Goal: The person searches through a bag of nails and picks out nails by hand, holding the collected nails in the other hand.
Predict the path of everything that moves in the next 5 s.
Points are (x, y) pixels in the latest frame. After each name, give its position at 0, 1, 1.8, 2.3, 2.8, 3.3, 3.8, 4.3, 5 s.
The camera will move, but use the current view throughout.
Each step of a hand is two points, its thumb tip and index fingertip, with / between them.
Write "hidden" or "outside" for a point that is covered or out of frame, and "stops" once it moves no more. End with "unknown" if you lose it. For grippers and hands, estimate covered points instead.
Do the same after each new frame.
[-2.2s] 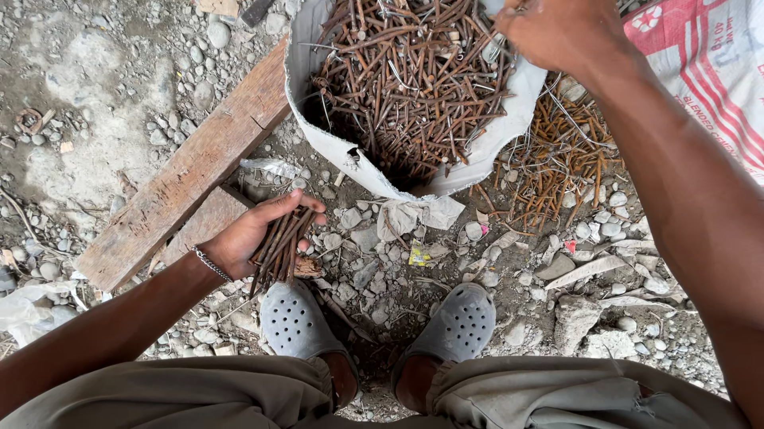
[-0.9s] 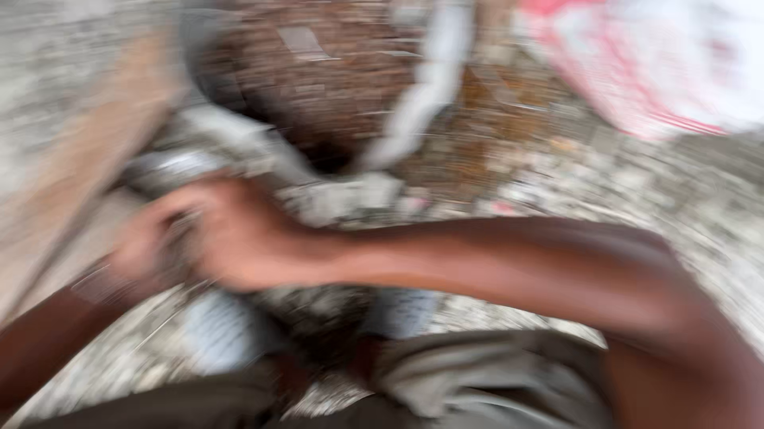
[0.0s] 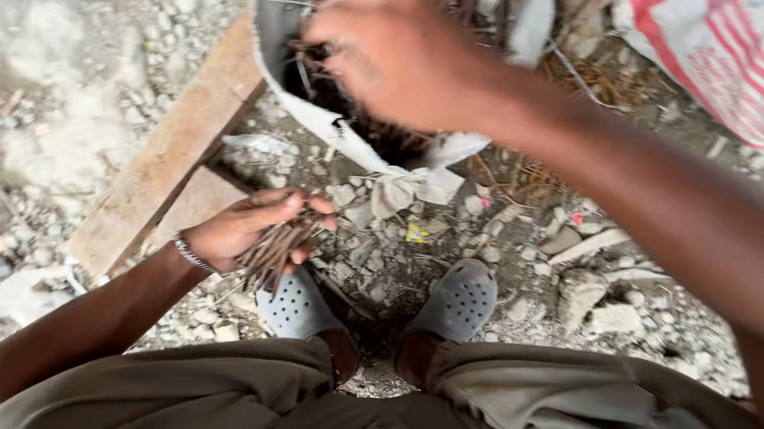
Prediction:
bunch of rusty nails: (277, 248) (291, 229) (283, 248) (303, 250) (311, 234) (318, 258) (312, 262) stops
left hand: (289, 193)/(326, 203) (318, 188)/(344, 183) (291, 206)/(313, 197) (301, 216)/(317, 207) (318, 215)/(328, 202) (334, 238)/(346, 223) (331, 242)/(344, 228) (327, 241)/(340, 227) (325, 239)/(339, 228)
right hand: (327, 67)/(315, 48) (441, 149)/(475, 135) (399, 198)/(382, 187) (394, 197)/(387, 187) (319, 251)/(325, 245) (422, 119)/(435, 111) (456, 63)/(449, 52) (433, 129)/(435, 131) (420, 135)/(421, 133)

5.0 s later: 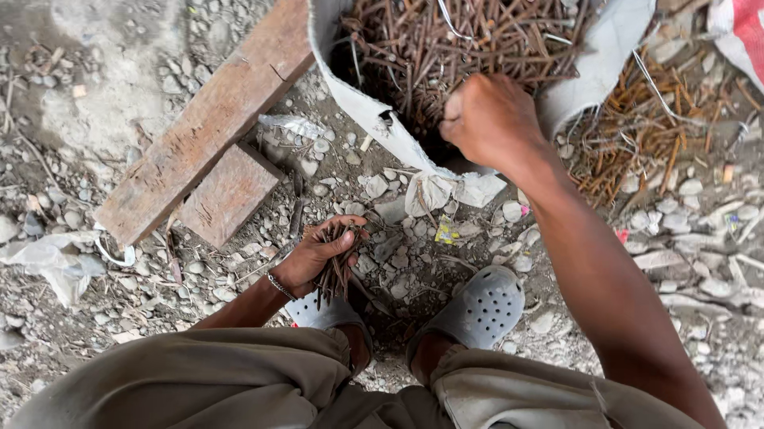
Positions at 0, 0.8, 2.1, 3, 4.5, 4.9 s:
long rusty nail: hidden hidden hidden (582, 79) (518, 46) (553, 66)
right hand: (449, 134)/(450, 132) (481, 115)/(475, 104) (486, 114)/(514, 115) (630, 109)/(599, 56) (506, 53)/(518, 62) (511, 48)/(519, 52)

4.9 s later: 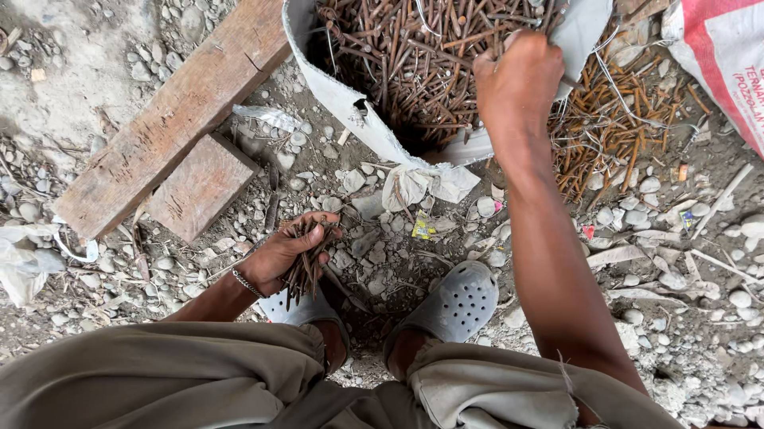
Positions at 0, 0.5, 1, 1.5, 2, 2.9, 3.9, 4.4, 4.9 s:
bunch of rusty nails: (306, 256) (297, 232) (376, 185) (389, 187) (406, 207) (386, 223) (407, 283) (410, 257) (403, 251)
long rusty nail: (529, 66) (587, 101) (492, 103) (455, 136) (436, 178) hidden hidden hidden hidden
left hand: (321, 226)/(337, 218) (312, 208)/(333, 196) (363, 137)/(388, 105) (401, 171)/(409, 124) (394, 171)/(438, 138) (398, 208)/(424, 166) (446, 276)/(449, 278) (430, 257)/(462, 231) (425, 250)/(452, 218)
right hand: (490, 48)/(497, 52) (549, 59)/(537, 49) (485, 97)/(488, 109) (455, 132)/(427, 122) (413, 156)/(403, 146) (494, 74)/(482, 29) (390, 232)/(378, 220) (534, 65)/(527, 32) (522, 104)/(524, 100)

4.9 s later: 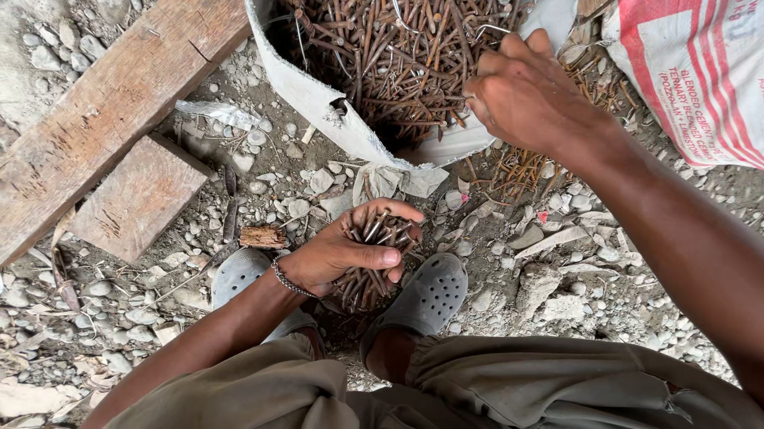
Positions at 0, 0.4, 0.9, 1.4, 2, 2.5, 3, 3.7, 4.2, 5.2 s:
right hand: (477, 99)/(477, 95) (453, 100)/(463, 117) (450, 113)/(447, 118) (427, 69)/(430, 77) (410, 96)/(378, 96) outside outside (483, 38)/(482, 29) (447, 57)/(407, 39) (381, 93)/(381, 79)

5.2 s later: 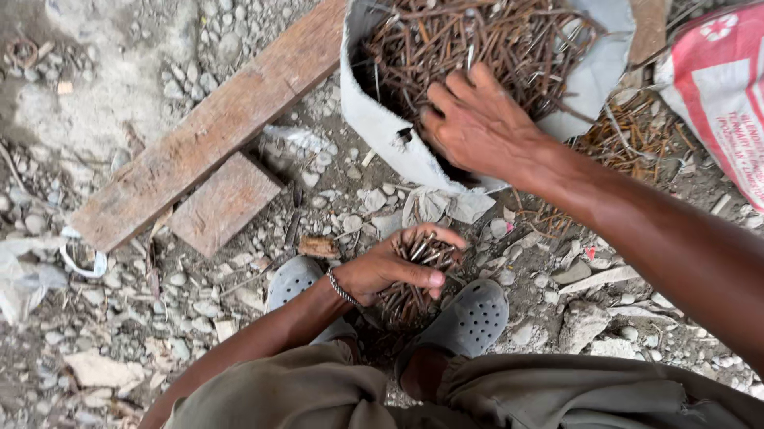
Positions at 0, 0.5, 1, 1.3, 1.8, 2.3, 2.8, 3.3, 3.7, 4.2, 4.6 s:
bunch of rusty nails: (414, 276) (419, 279) (416, 277) (417, 275) (409, 272) (407, 270) (404, 270) (396, 271) (390, 262) stops
rusty nail: hidden hidden (481, 60) (511, 52) hidden hidden hidden hidden hidden hidden hidden
long rusty nail: hidden hidden hidden hidden hidden hidden (460, 129) (524, 97) hidden hidden hidden
left hand: (442, 282)/(461, 247) (445, 286)/(465, 252) (443, 281)/(463, 247) (441, 279)/(463, 244) (437, 276)/(455, 242) (433, 271)/(448, 240) (428, 269)/(445, 235) (418, 269)/(434, 237) (402, 258)/(414, 231) stops
right hand: (436, 130)/(436, 118) (439, 124)/(429, 122) (481, 55)/(471, 50) (518, 46)/(512, 42) (482, 129)/(456, 111) (453, 123)/(456, 114) (474, 88)/(465, 86) (545, 72)/(531, 64) (455, 144)/(434, 115) (432, 151)/(440, 161) (486, 104)/(471, 97)

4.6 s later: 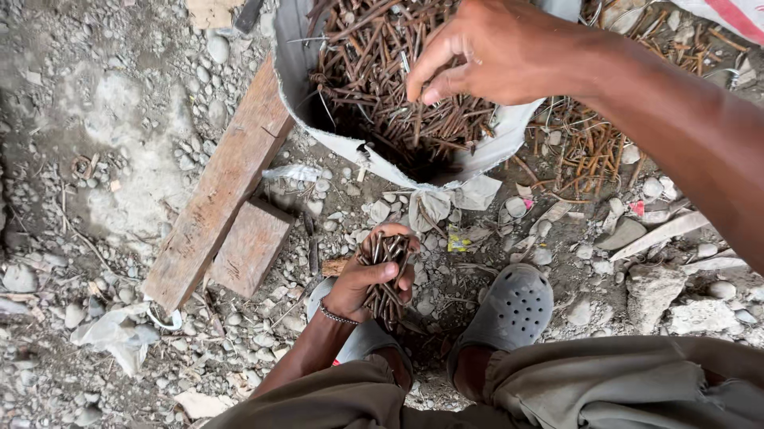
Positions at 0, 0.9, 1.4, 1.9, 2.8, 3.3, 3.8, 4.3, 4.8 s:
bunch of rusty nails: (384, 275) (391, 279) (395, 279) (392, 278) (393, 280) (393, 281) (271, 375) (383, 304) (385, 289)
rusty nail: (418, 122) (454, 145) hidden hidden hidden hidden hidden hidden hidden
left hand: (392, 269)/(404, 236) (403, 269)/(414, 236) (408, 272)/(419, 241) (407, 268)/(418, 238) (407, 269)/(419, 237) (396, 276)/(408, 243) (281, 355)/(284, 332) (396, 295)/(409, 264) (403, 280)/(417, 246)
right hand: (425, 105)/(411, 102) (412, 125)/(396, 136) (431, 133)/(418, 123) (451, 115)/(468, 130) (454, 77)/(462, 78) (433, 152)/(454, 149) (237, 267)/(228, 257) (438, 108)/(437, 114) (459, 100)/(445, 111)

